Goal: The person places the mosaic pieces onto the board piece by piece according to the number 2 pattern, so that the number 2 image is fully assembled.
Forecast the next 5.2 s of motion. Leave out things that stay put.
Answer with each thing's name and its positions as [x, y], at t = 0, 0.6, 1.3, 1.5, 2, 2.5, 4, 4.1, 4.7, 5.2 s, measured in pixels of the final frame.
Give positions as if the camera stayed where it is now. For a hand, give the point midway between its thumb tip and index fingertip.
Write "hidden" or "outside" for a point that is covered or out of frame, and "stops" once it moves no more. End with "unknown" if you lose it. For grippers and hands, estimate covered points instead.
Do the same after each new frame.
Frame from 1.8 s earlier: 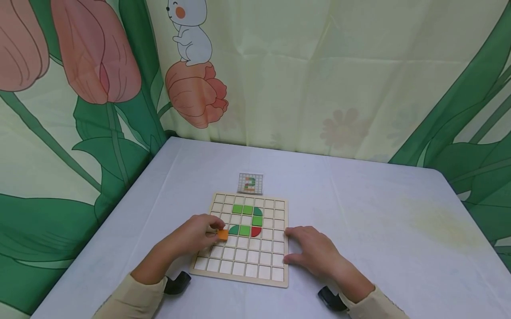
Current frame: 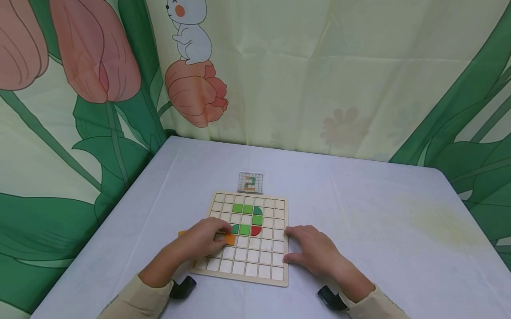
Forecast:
left hand: [231, 240] [232, 241] [232, 238] [233, 238] [232, 235] [222, 226] [193, 235] [192, 235] [188, 237] [186, 233]

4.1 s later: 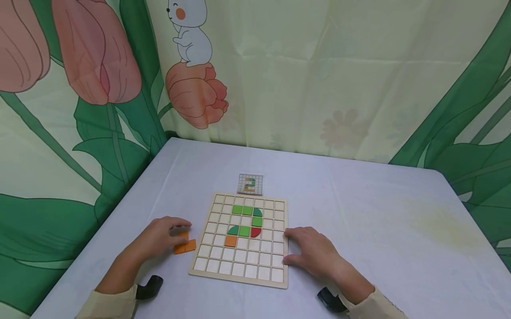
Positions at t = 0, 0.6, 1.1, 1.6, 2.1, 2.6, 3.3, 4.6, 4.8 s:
orange square tile: [184, 236] [184, 236] [183, 233] [183, 231] [190, 226] [206, 231] [223, 244] [226, 253] [226, 253]
left hand: [191, 236] [188, 238] [186, 234] [185, 234] [192, 230] [208, 234] [227, 248] [228, 255] [229, 255]

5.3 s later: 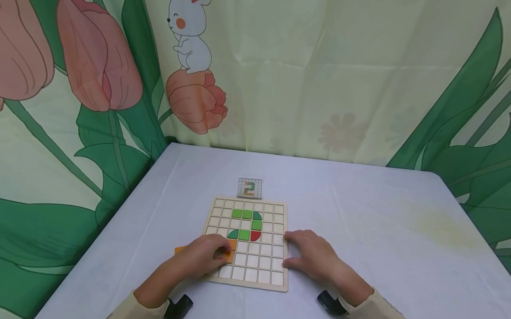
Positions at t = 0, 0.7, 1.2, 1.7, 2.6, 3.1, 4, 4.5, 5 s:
orange square tile: [178, 251] [178, 251] [178, 251] [178, 251] [178, 251] [180, 254] [178, 247] [197, 241] [221, 242]
left hand: [230, 260] [231, 262] [231, 264] [223, 257] [184, 255] [185, 259] [182, 250] [200, 244] [225, 246]

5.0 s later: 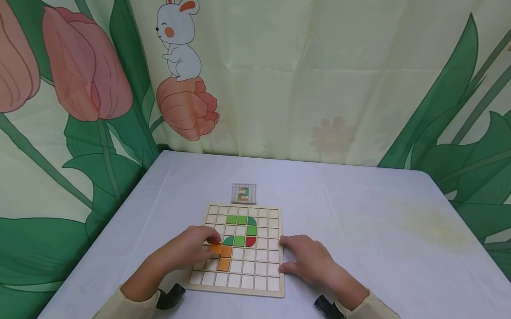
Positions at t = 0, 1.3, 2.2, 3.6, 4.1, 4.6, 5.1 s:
orange square tile: [216, 249] [237, 264] [236, 266] [236, 262] stops
left hand: [220, 252] [241, 267] [240, 270] [240, 264] [229, 257] [209, 250] [195, 252]

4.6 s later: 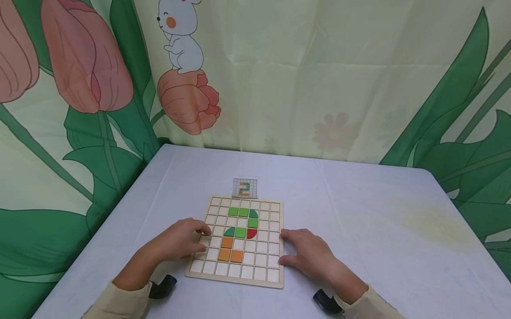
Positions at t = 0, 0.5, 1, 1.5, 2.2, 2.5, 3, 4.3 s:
orange square tile: hidden hidden hidden [189, 238] [211, 232] [227, 239] [240, 246] hidden
left hand: [210, 245] [196, 247] [191, 248] [195, 240] [218, 236] [233, 240] [247, 248] unknown

